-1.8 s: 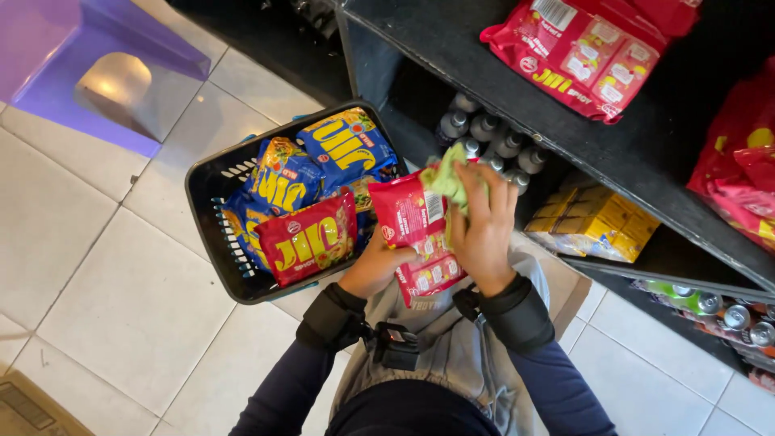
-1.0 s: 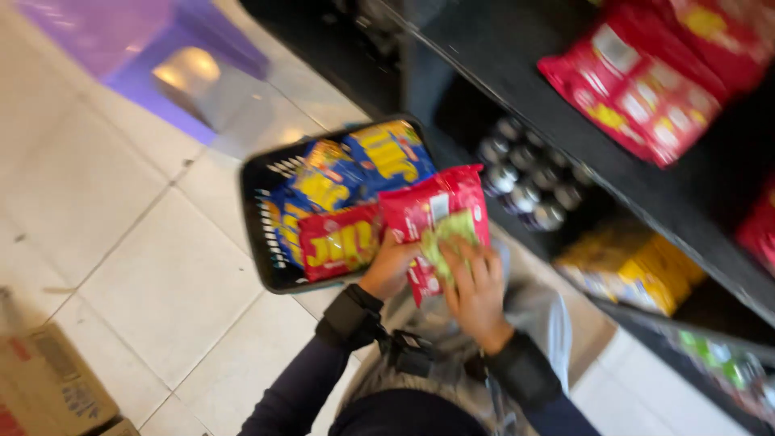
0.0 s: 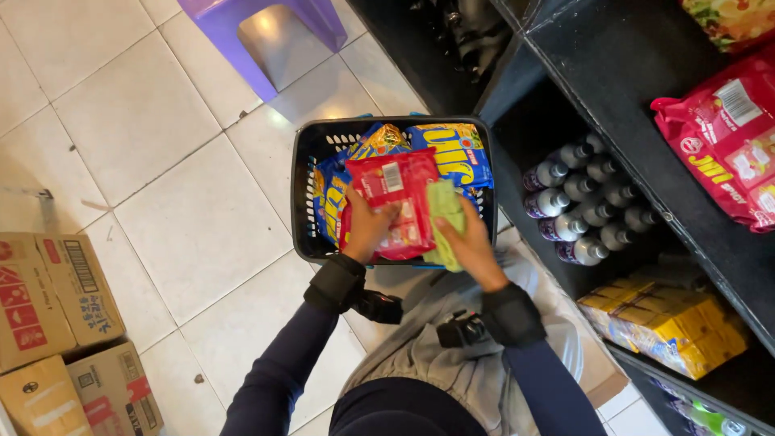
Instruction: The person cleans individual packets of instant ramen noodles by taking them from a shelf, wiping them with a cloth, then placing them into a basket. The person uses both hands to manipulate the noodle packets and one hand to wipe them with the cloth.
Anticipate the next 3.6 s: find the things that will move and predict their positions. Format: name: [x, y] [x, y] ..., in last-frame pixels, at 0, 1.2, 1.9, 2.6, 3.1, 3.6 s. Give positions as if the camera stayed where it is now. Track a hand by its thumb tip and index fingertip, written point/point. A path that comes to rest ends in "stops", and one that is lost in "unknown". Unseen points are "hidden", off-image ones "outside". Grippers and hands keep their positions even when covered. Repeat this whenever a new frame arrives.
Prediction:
green cloth: [446, 218] [675, 250] [762, 261] outside outside outside
red Jin ramen packet: [394, 203] [434, 224] stops
left hand: [398, 204]/[372, 180] [627, 185]/[632, 127] [686, 127]/[683, 126] [639, 177]/[605, 155] [685, 189]/[680, 167] [665, 192]/[668, 177]
right hand: [438, 220]/[447, 198] [663, 268]/[704, 226] [766, 278]/outside outside outside outside

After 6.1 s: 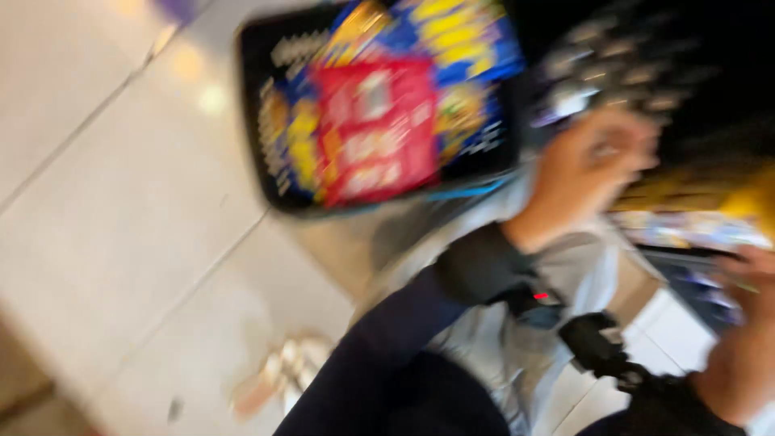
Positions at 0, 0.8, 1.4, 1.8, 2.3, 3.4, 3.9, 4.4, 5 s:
green cloth: hidden outside outside [752, 144] [736, 178] outside [611, 257] [733, 173] [709, 213]
red Jin ramen packet: hidden outside outside outside outside [771, 170] [745, 157] [689, 157] [664, 185]
left hand: [643, 155]/[639, 146] outside [733, 57]/outside [723, 172]/outside [653, 187]/[689, 157] [587, 121]/[620, 126] [623, 154]/[643, 165] [610, 220]/[628, 163] [578, 183]/[579, 128]

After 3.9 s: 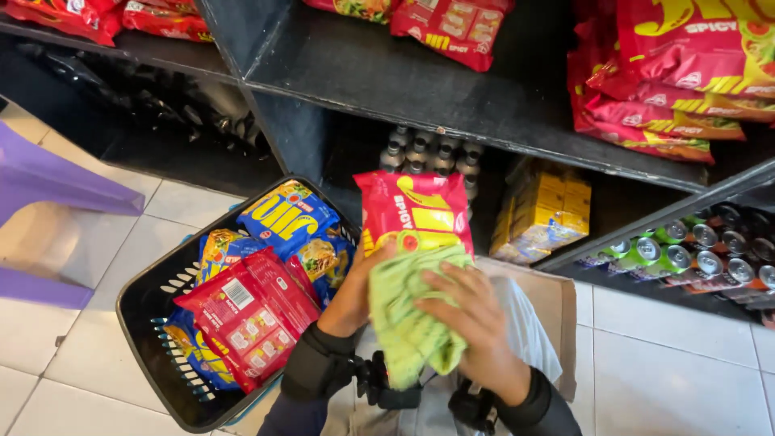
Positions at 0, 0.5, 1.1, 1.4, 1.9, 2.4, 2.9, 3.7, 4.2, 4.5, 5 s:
green cloth: [414, 309] [434, 223] [471, 238] [408, 264] [338, 250] [355, 247] outside [444, 47] [466, 50] [477, 118] [534, 142]
red Jin ramen packet: [415, 220] [403, 229] [397, 254] [336, 248] [297, 240] [327, 242] [346, 250] stops
red Jin ramen packet: [451, 27] [451, 27] [451, 27] [451, 27] [451, 27] [451, 27] [456, 6] [453, 66] [450, 37] [461, 91] [467, 157]
left hand: [382, 241]/[409, 235] [413, 280]/[408, 235] [377, 269]/[364, 232] [326, 260]/[298, 236] [335, 302]/[313, 261] [347, 257]/[332, 240] [439, 18]/[430, 4] [435, 93]/[418, 81] [434, 74]/[443, 45] [430, 96]/[394, 93] [441, 182]/[442, 138]
right hand: [430, 320]/[437, 289] [429, 269]/[432, 219] [453, 256]/[456, 228] [390, 278]/[396, 251] [358, 279]/[346, 243] [365, 267]/[359, 239] [470, 9]/outside [459, 81]/[449, 57] [472, 88]/[458, 55] [489, 155]/[481, 100] [526, 167]/[538, 136]

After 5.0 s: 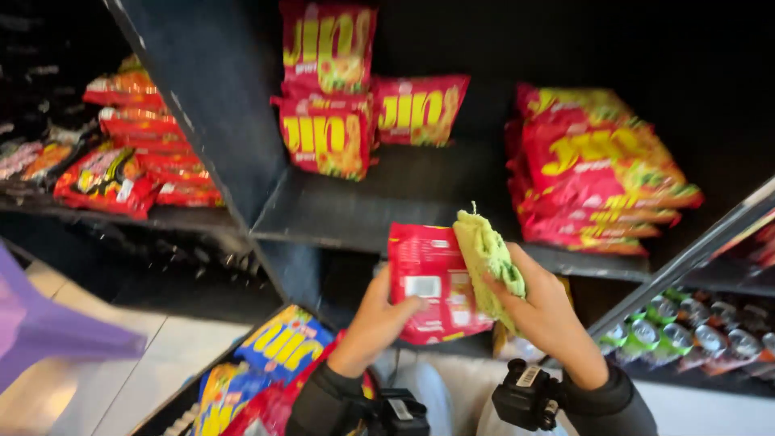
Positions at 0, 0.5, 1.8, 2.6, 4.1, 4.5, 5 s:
green cloth: [488, 264] [390, 382] [378, 352] [453, 368] [480, 358] [479, 355] [486, 349]
red Jin ramen packet: [436, 281] [425, 324] [416, 382] [381, 388] [412, 347] stops
left hand: [421, 302]/[419, 265] [405, 388]/[405, 347] [363, 389]/[382, 368] [320, 374]/[362, 363] [409, 404]/[375, 359] [410, 407]/[373, 360] [413, 424]/[381, 366]
right hand: [485, 285]/[491, 259] [399, 420]/[382, 364] [388, 394]/[371, 359] [443, 366]/[435, 338] [457, 363]/[458, 329] [447, 367]/[450, 330] [457, 364]/[457, 327]

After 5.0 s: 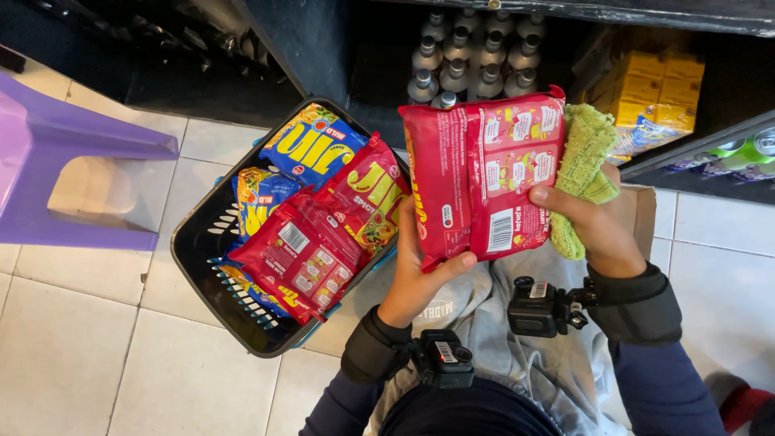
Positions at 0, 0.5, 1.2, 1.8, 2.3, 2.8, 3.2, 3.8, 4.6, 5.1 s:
green cloth: [582, 172] [532, 202] [528, 167] [482, 148] [433, 216] [428, 238] [462, 171] [444, 210] [375, 209] outside
red Jin ramen packet: [482, 179] [472, 168] [455, 198] [437, 198] [458, 192] [415, 180] [422, 205] [373, 215] [359, 215] [385, 231]
left hand: [471, 257]/[430, 192] [498, 263]/[445, 173] [426, 220]/[433, 193] [399, 209]/[436, 184] [396, 216]/[443, 198] [382, 211]/[416, 194] [433, 225]/[407, 179] [366, 230]/[355, 186] [351, 217]/[352, 182] outside
right hand: [535, 191]/[541, 142] [497, 216]/[532, 169] [496, 210]/[529, 158] [460, 205]/[465, 148] [436, 244]/[414, 207] [418, 274]/[401, 239] [461, 200]/[451, 155] [417, 227]/[426, 178] [395, 217]/[368, 175] outside

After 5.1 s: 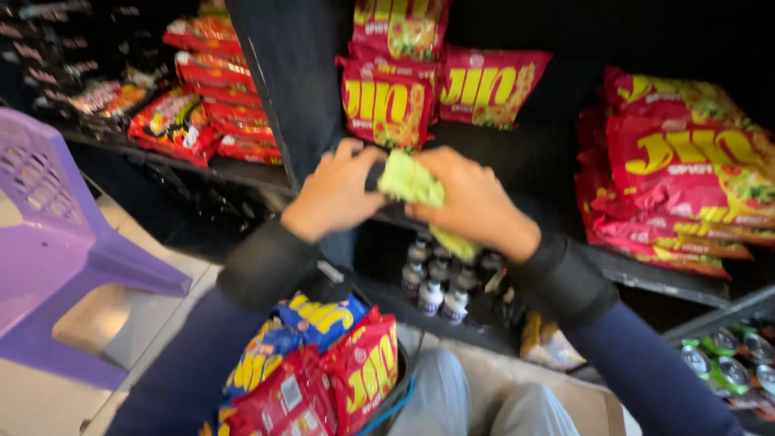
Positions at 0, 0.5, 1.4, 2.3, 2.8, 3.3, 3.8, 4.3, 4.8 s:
green cloth: [414, 184] [410, 114] [479, 181] [542, 346] [446, 392] [442, 368] [445, 364] [445, 357] [475, 370]
red Jin ramen packet: [387, 105] [401, 124] [409, 191] [444, 375] [444, 370] [425, 385] [438, 392] [430, 389] [429, 372]
left hand: [389, 202]/[384, 160] [384, 115]/[386, 86] [392, 183]/[384, 153] [408, 372]/[417, 361] [401, 370]/[417, 366] [403, 375]/[420, 367] [411, 374]/[425, 363] [402, 367]/[420, 359] [384, 361]/[405, 346]
right hand: [410, 217]/[407, 169] [409, 133]/[416, 89] [461, 192]/[455, 160] [523, 345]/[519, 334] [420, 424]/[418, 387] [437, 371]/[447, 332] [437, 380]/[440, 347] [432, 370]/[431, 344] [452, 384]/[462, 372]

